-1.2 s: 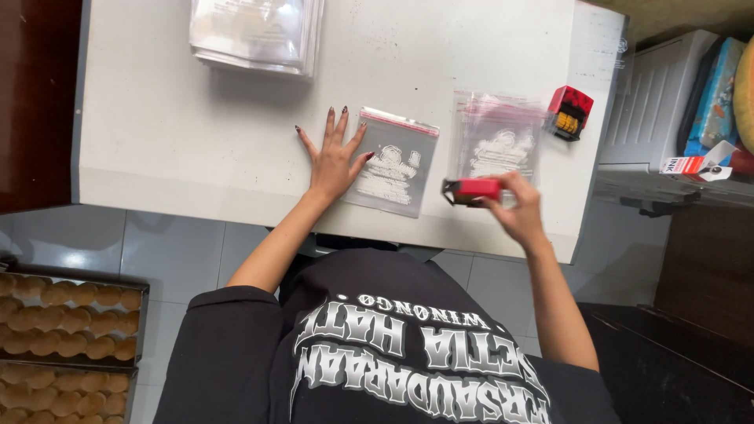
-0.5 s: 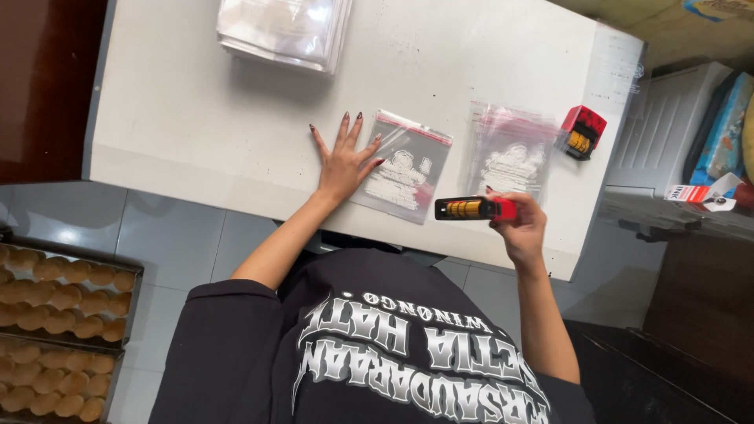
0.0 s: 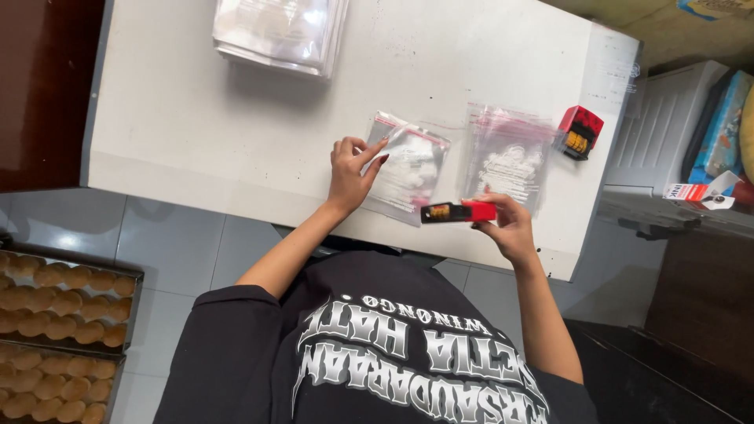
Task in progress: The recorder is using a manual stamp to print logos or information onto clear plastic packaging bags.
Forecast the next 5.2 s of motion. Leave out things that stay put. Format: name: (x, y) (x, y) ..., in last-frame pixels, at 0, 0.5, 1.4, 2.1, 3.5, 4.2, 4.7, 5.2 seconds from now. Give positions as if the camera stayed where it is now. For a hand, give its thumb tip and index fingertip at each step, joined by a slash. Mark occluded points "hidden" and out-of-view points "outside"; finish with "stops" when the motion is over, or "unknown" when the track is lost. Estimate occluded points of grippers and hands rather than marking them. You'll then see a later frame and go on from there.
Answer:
red and black self-inking stamp: (458, 213) (453, 206) (399, 189) (393, 193) (410, 185) (474, 180) (444, 176) (468, 180)
clear printed plastic bag: (404, 168) (399, 161) (398, 161) (400, 159) (404, 159) (397, 163) (398, 157) (425, 149)
left hand: (387, 159)/(389, 140) (379, 159)/(345, 111) (370, 142)/(349, 96) (370, 142)/(349, 98) (412, 182)/(415, 142) (368, 138)/(371, 124) (375, 137)/(373, 119) (398, 143)/(391, 117)
right hand: (465, 223)/(478, 199) (458, 216)/(464, 197) (405, 197)/(400, 176) (395, 202)/(391, 182) (405, 207)/(402, 197) (477, 181)/(486, 162) (445, 184)/(448, 162) (474, 171)/(469, 157)

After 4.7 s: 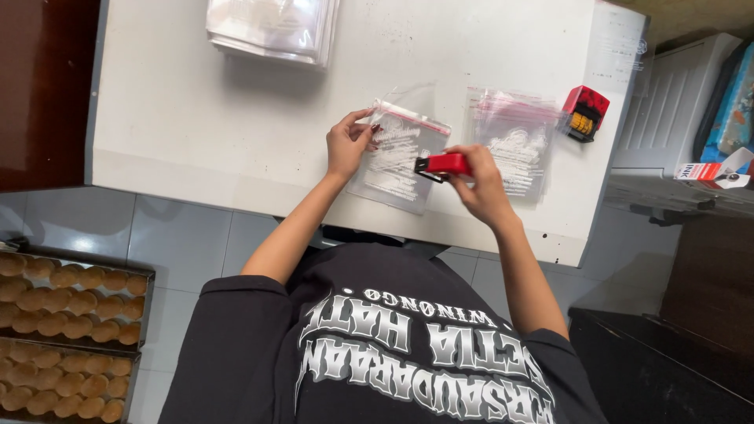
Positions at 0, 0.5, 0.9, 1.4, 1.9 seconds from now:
red and black self-inking stamp: (444, 166) (468, 170) (479, 167) (508, 158) (539, 171)
clear printed plastic bag: (398, 148) (424, 139) (445, 137) (487, 143) (510, 144)
left hand: (374, 129)/(372, 110) (397, 134)/(390, 108) (410, 135)/(406, 104) (382, 121)/(382, 99) (378, 136)/(374, 120)
right hand: (445, 174)/(448, 152) (474, 160)/(469, 145) (494, 155)/(478, 144) (520, 139)/(514, 131) (550, 151)/(556, 153)

